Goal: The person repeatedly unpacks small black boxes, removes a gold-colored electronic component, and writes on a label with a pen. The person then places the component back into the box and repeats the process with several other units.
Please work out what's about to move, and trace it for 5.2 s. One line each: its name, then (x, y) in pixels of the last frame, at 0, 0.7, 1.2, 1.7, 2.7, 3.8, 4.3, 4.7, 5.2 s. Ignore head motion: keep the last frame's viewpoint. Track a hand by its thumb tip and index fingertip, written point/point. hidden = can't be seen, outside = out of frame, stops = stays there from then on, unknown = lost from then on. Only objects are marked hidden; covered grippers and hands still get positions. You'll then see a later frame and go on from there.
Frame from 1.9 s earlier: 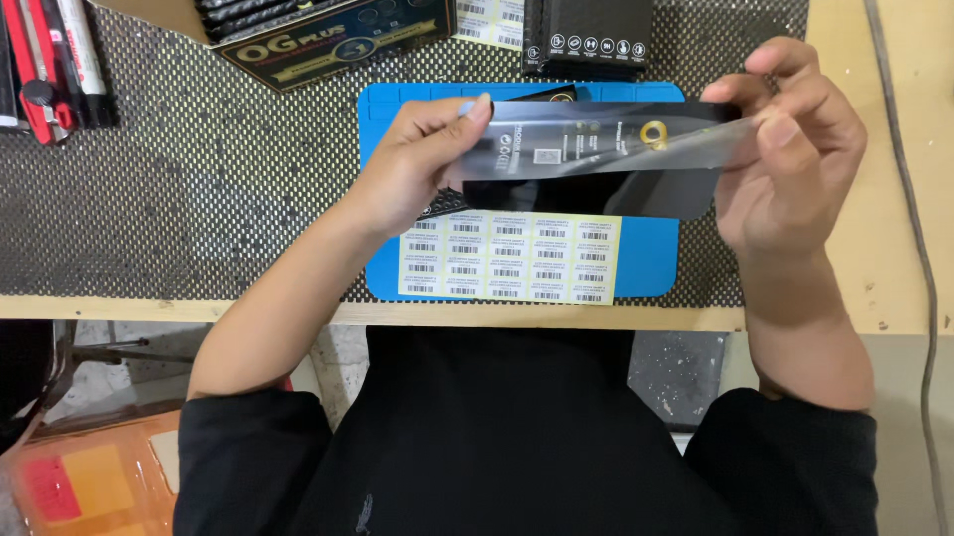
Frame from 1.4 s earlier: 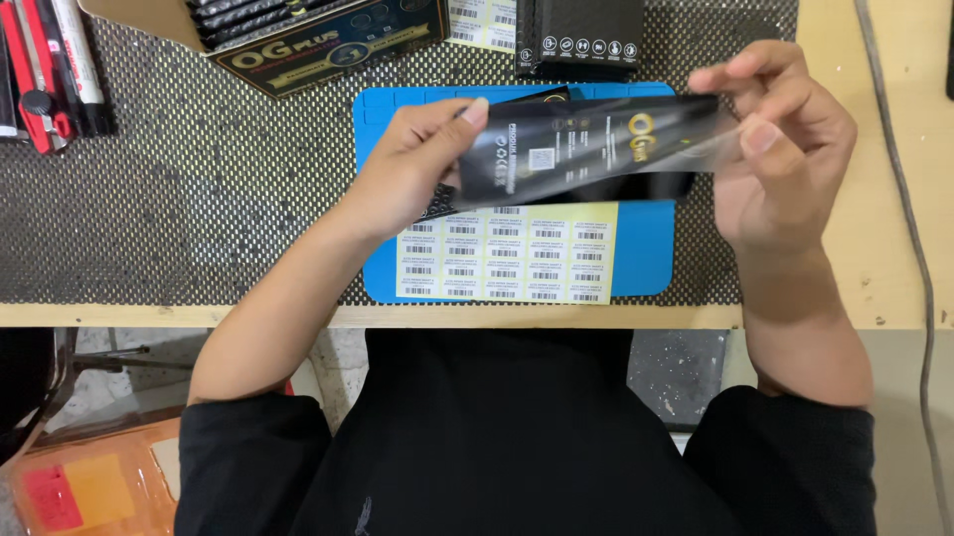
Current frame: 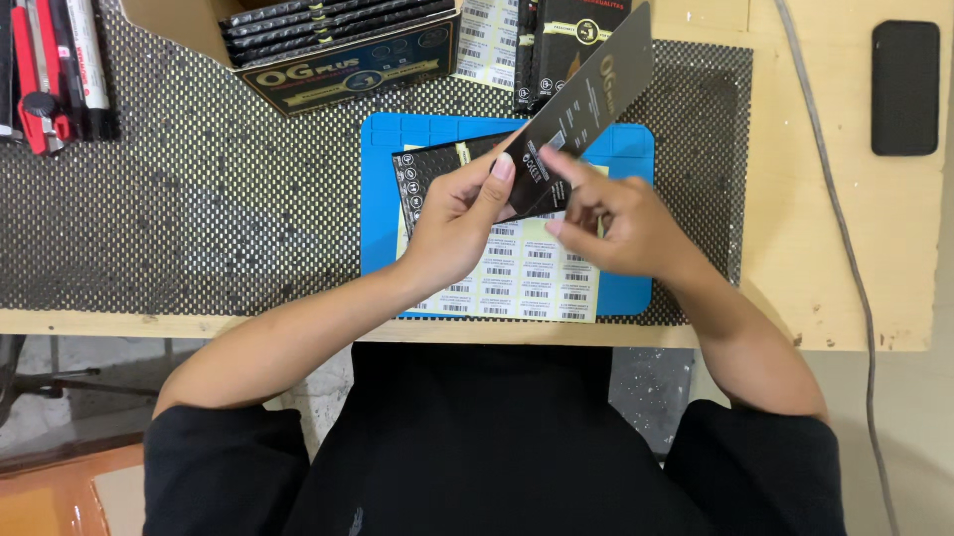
gold-backed phone screen with flex cable: (574, 113) (589, 125) (605, 176) (606, 206) (501, 116) (504, 119) (503, 129) stops
left hand: (510, 159)/(542, 131) (479, 149)/(511, 182) (490, 147)/(515, 180) (560, 268)/(582, 212) (494, 151)/(497, 116) (498, 151)/(497, 122) (499, 154)/(497, 128) (500, 155)/(499, 130) (501, 154)/(503, 122)
right hand: (559, 227)/(542, 194) (640, 126)/(708, 41) (690, 179)/(692, 167) (633, 184)/(635, 169) (536, 214)/(536, 198) (535, 216)/(534, 194) (533, 213)/(537, 198) (534, 214)/(537, 193) (551, 228)/(547, 207)

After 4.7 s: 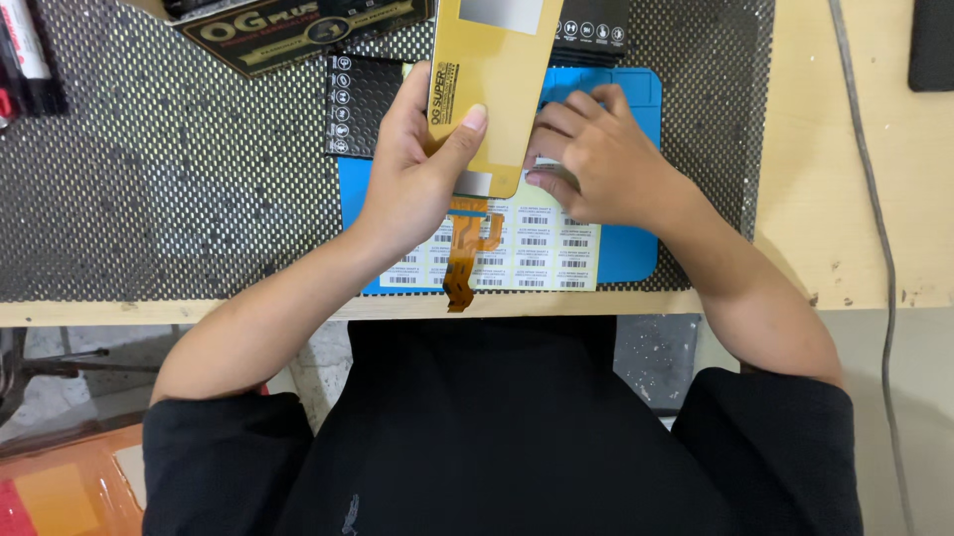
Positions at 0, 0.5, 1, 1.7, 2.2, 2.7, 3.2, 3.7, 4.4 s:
gold-backed phone screen with flex cable: (490, 77) (493, 78) (543, 105) (567, 149) (569, 152) (568, 153) (569, 152) (582, 139) (513, 191)
small white barcode sticker: (546, 168) (552, 176) (619, 145) (607, 140) (600, 140) (597, 141) (599, 139) (593, 122) (522, 159)
clear and black pen: (554, 106) (554, 106) (554, 106) (554, 106) (554, 106) (554, 106) (554, 106) (554, 106) (600, 149)
left hand: (483, 111)/(481, 82) (484, 111)/(486, 72) (515, 147)/(518, 125) (544, 193)/(545, 176) (546, 203)/(556, 167) (545, 202)/(555, 166) (546, 204)/(561, 149) (544, 197)/(551, 167) (497, 124)/(525, 159)
right hand: (529, 177)/(531, 154) (547, 192)/(542, 169) (620, 136)/(622, 123) (600, 138)/(623, 97) (591, 137)/(630, 104) (590, 142)/(629, 106) (590, 136)/(632, 105) (599, 120)/(694, 70) (601, 143)/(613, 132)

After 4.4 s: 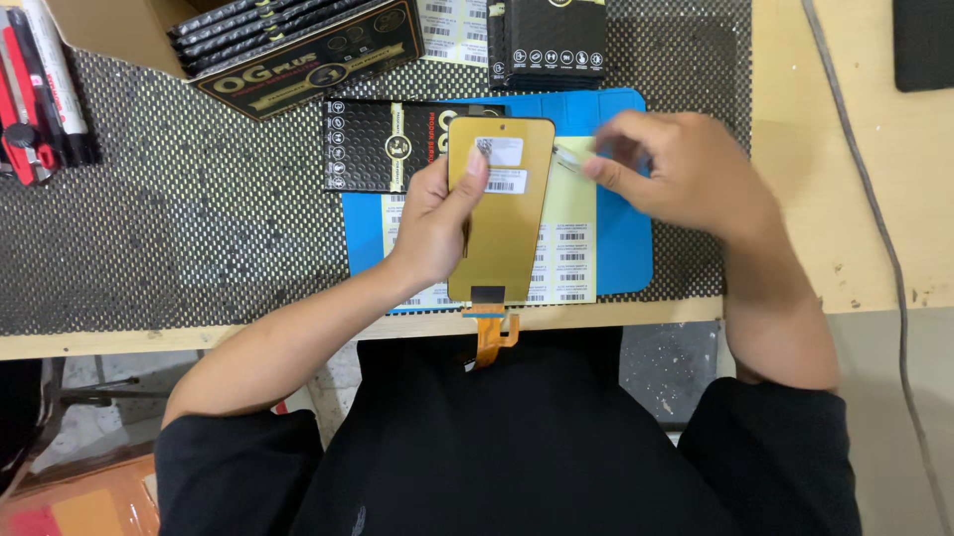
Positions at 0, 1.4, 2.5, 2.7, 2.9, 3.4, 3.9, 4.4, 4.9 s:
gold-backed phone screen with flex cable: (499, 211) (518, 195) (513, 195) (513, 194) (513, 194) (514, 194) (513, 195) (510, 205) (517, 213)
clear and black pen: (584, 167) (602, 162) (579, 165) (581, 164) (578, 167) (576, 166) (571, 168) (573, 141) (599, 145)
left hand: (479, 151)/(509, 181) (505, 181)/(503, 158) (507, 183)/(502, 159) (507, 183)/(502, 159) (508, 183)/(503, 159) (508, 184)/(503, 158) (505, 182)/(501, 160) (496, 168)/(503, 141) (488, 160)/(507, 134)
right hand: (584, 161)/(597, 150) (528, 149)/(558, 172) (527, 139)/(551, 167) (530, 141)/(557, 167) (529, 140)/(557, 169) (533, 141)/(557, 169) (531, 139)/(558, 170) (565, 153)/(579, 130) (541, 211)/(543, 82)

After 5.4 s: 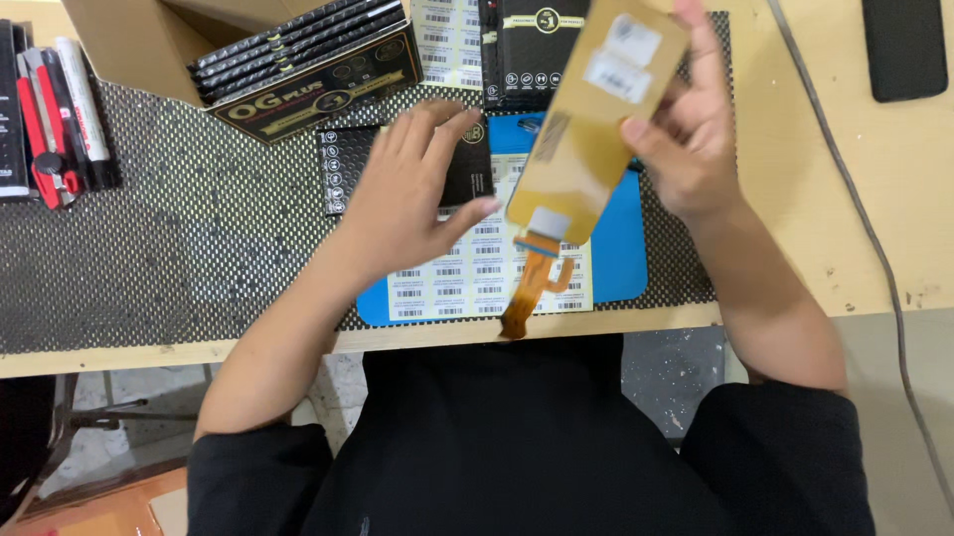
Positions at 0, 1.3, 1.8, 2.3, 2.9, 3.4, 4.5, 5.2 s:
gold-backed phone screen with flex cable: (599, 119) (633, 52) (535, 105) hidden hidden hidden hidden hidden
black OG Plus flat box: (405, 167) (451, 158) (451, 155) (490, 139) outside hidden hidden hidden
small white barcode sticker: (617, 76) (681, 30) (531, 106) hidden hidden hidden hidden hidden
black OG Plus flat box: (543, 30) (543, 30) (543, 30) (543, 30) (543, 30) outside (481, 174) (423, 169)
left hand: (501, 203)/(477, 114) (515, 197)/(450, 94) (511, 184)/(449, 97) (435, 142)/(438, 116) (247, 10)/outside (332, 86)/(321, 33) (475, 184)/(505, 119) (503, 216)/(485, 136)
right hand: (627, 124)/(686, 6) (659, 81)/(769, 19) (564, 153)/(563, 108) (572, 138)/(579, 97) (565, 112)/(554, 74) (623, 82)/(636, 76) (545, 179)/(544, 173) (714, 56)/(701, 97)

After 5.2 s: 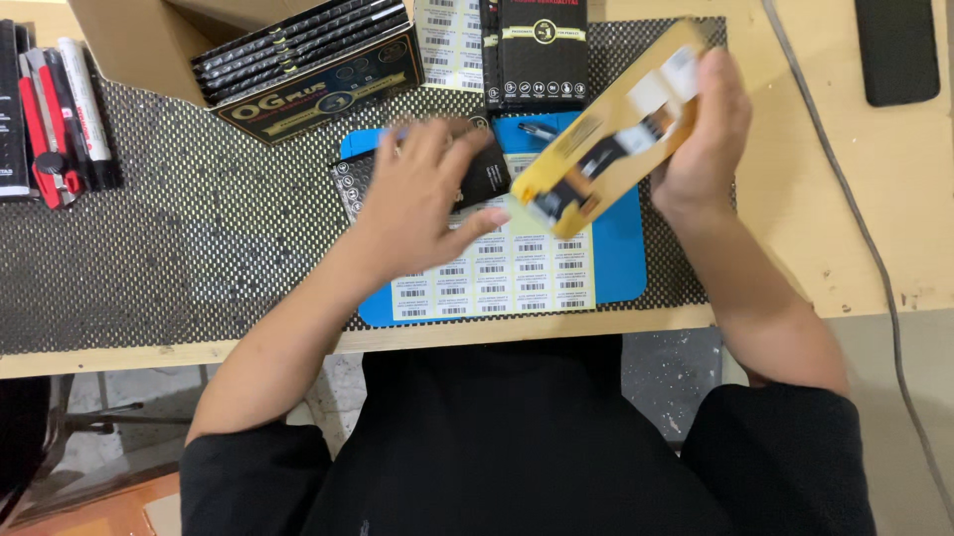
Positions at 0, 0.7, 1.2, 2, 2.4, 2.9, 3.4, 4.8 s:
gold-backed phone screen with flex cable: (614, 128) (517, 89) (563, 96) (555, 118) (551, 123) (540, 123) (549, 117) (612, 80)
left hand: (505, 217)/(487, 139) (473, 167)/(486, 137) (501, 218)/(519, 156) (507, 226)/(498, 257) (508, 221)/(505, 251) (528, 225)/(541, 233) (520, 219)/(525, 236) (534, 287)/(553, 269)
right hand: (713, 60)/(700, 100) (549, 191)/(538, 145) (579, 196)/(569, 164) (591, 189)/(582, 150) (586, 191)/(577, 149) (571, 195)/(563, 154) (577, 192)/(574, 146) (651, 102)/(646, 55)

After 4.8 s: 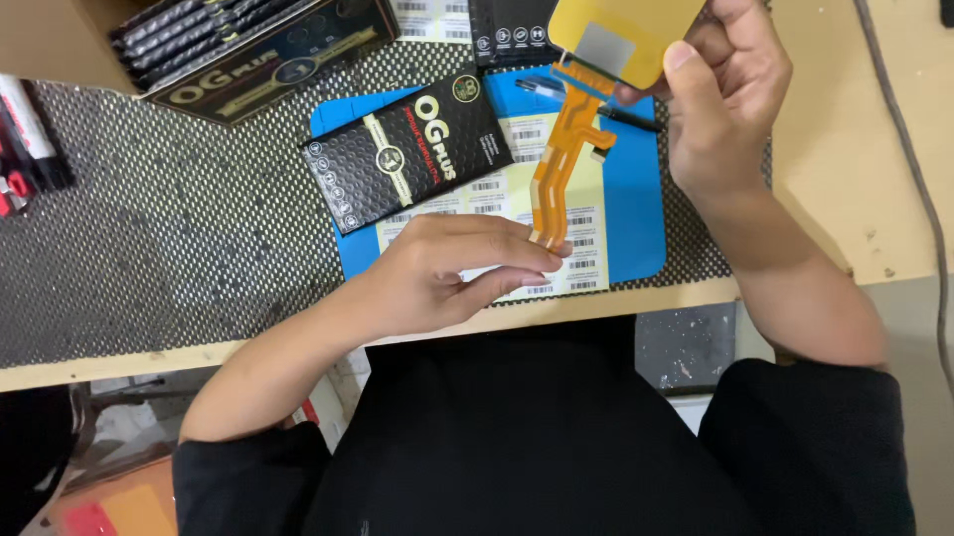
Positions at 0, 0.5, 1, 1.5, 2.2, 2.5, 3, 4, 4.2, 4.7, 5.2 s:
gold-backed phone screen with flex cable: (629, 21) (603, 47) (599, 38) (514, 67) (502, 139) (540, 54) (480, 68) (469, 74) (466, 79) (457, 74) (465, 80)
left hand: (538, 290)/(558, 270) (534, 275)/(551, 257) (534, 273)/(550, 252) (533, 202)/(551, 229) (513, 223)/(515, 206) (523, 234)/(464, 91) (492, 185)/(470, 139) (485, 178)/(462, 147) (484, 178)/(458, 142) stops
right hand: (678, 44)/outside (657, 56)/(656, 9) (638, 70)/(640, 20) (572, 158)/(542, 113) (571, 183)/(538, 177) (588, 160)/(571, 139) (529, 190)/(550, 126) (524, 209)/(517, 189) (517, 194)/(517, 168) (513, 195)/(510, 187) (518, 191)/(524, 184)

